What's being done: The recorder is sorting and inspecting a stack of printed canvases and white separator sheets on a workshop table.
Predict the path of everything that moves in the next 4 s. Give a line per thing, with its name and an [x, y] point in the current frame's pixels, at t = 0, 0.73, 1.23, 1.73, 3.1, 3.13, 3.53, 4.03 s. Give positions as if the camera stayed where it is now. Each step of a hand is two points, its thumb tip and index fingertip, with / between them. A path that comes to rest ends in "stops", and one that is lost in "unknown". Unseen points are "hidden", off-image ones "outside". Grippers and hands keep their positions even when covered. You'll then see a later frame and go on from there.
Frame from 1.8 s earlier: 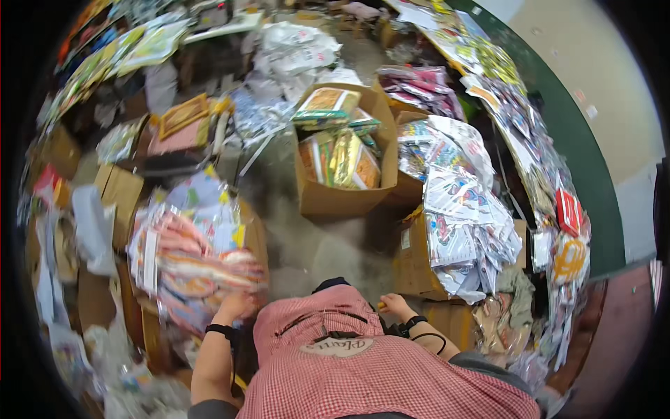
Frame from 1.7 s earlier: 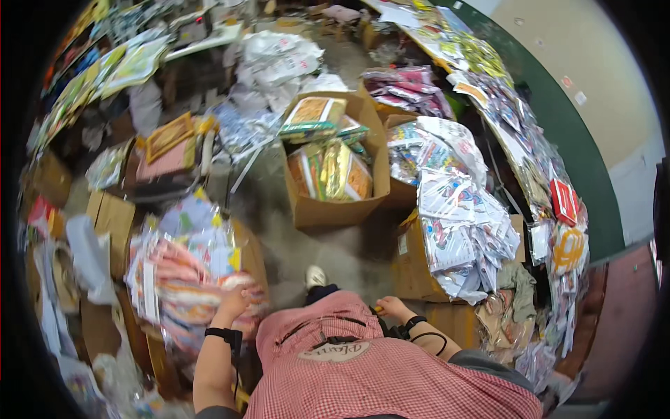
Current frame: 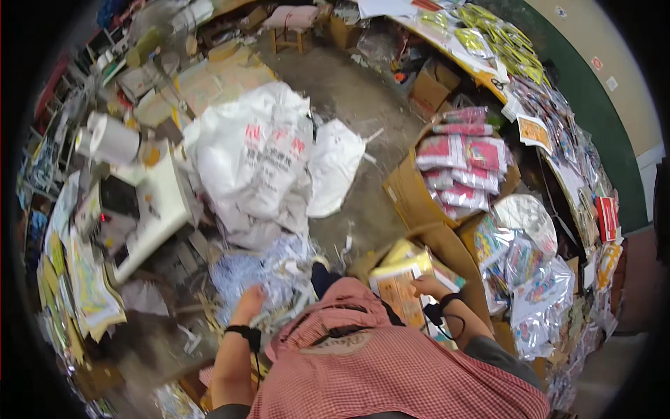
thin stack of red printed sheets with white backs: [385, 7] [385, 7] [385, 7] [385, 7] [385, 7] [385, 7] [372, 10] [370, 1]
left hand: [267, 296]/[263, 291] [282, 145]/[277, 147] [303, 95]/[299, 97] [286, 89]/[286, 92] [298, 8]/[295, 10] [301, 6]/[298, 8] outside/[333, 1] outside/[332, 4]
right hand: [415, 285]/[415, 282] [543, 53]/[550, 40] outside outside [356, 14]/[359, 9] [356, 13]/[359, 9] [359, 12]/[362, 9] outside

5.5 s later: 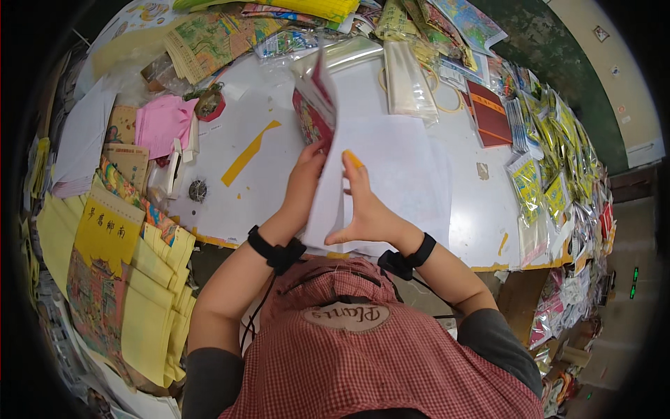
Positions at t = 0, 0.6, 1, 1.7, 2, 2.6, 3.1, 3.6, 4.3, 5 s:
thin stack of red printed sheets with white backs: [333, 147] [403, 151] [326, 173] [284, 169] stops
thick stack of red floral printed sheets with white backs: [84, 136] [84, 136] [84, 136] [84, 136] [84, 136] [92, 142] [92, 140] [97, 141] [100, 147] [88, 70]
left hand: [328, 164]/[333, 152] [382, 186]/[371, 187] [293, 187]/[291, 189] [95, 199]/[93, 197] [68, 189]/[69, 190] [60, 174]/[65, 178] [62, 151]/[62, 153] [67, 144]/[69, 144] [87, 173]/[73, 181] [54, 122]/[52, 120]
right hand: [329, 248]/[344, 162] [420, 202]/[421, 193] [336, 226]/[332, 211] [318, 228]/[320, 216] [290, 227]/[292, 218] [312, 233]/[321, 230] [223, 185]/[227, 177] [103, 125]/[96, 110] [93, 110]/[94, 106] unknown

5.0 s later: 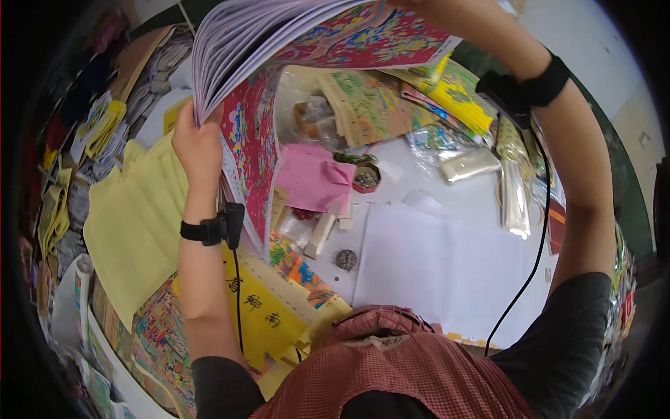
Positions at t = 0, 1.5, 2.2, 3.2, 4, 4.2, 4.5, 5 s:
thick stack of red floral printed sheets with white backs: [272, 68] [584, 250] [548, 367] [480, 273] [487, 273] [497, 277] [492, 276] [498, 275]
left hand: [217, 104]/[208, 96] [618, 201]/[626, 189] [508, 364]/[534, 351] [428, 259]/[416, 247] [445, 264]/[438, 260] [443, 259]/[440, 256] [458, 250]/[455, 248] [487, 290]/[500, 271]
right hand: [417, 5]/outside [626, 317]/[628, 308] [597, 349]/[594, 344] [440, 313]/[457, 293] [476, 291]/[477, 284] [480, 303]/[482, 296] stops

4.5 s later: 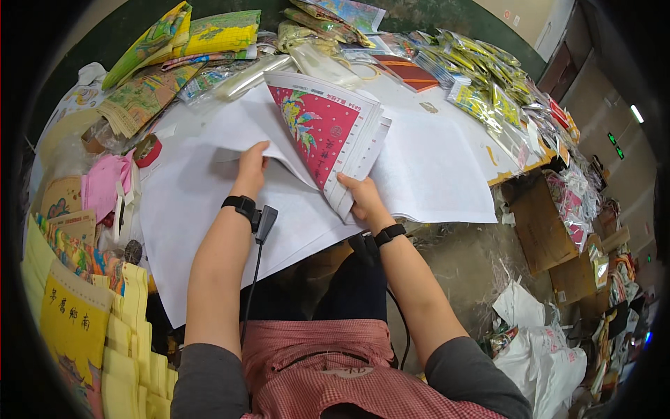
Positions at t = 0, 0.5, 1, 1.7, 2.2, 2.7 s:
thick stack of red floral printed sheets with white backs: [351, 152] [354, 144] [349, 131] [306, 193] [311, 190] [330, 172]
left hand: [264, 143]/[262, 146] [340, 158]/[331, 122] [306, 203]/[296, 183] [277, 287]/[260, 242] [288, 270]/[288, 234] [277, 267]/[282, 247]
right hand: [340, 177]/[337, 171] [345, 175]/[342, 168] [350, 146]/[349, 140] [280, 229]/[284, 215] [292, 214]/[296, 211] [323, 193]/[327, 190]

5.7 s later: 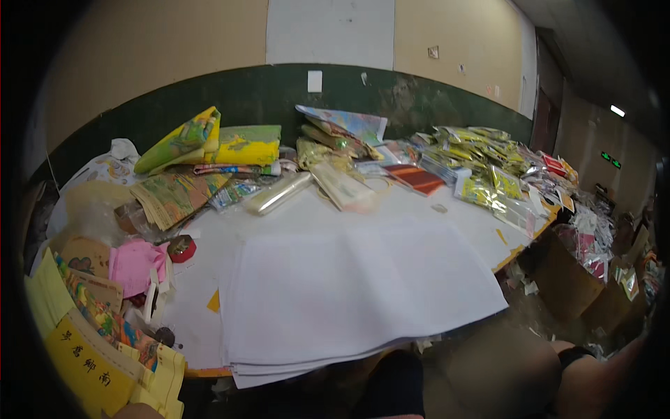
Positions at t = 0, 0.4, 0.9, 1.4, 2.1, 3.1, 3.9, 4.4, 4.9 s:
left hand: [191, 230]/[177, 164] [211, 272]/[195, 214] [244, 283]/[223, 238] [280, 310]/[258, 271] [226, 363]/[199, 348] [178, 334]/[168, 333] [170, 324]/[174, 335] [167, 326]/[170, 329] [171, 324]/[171, 328]

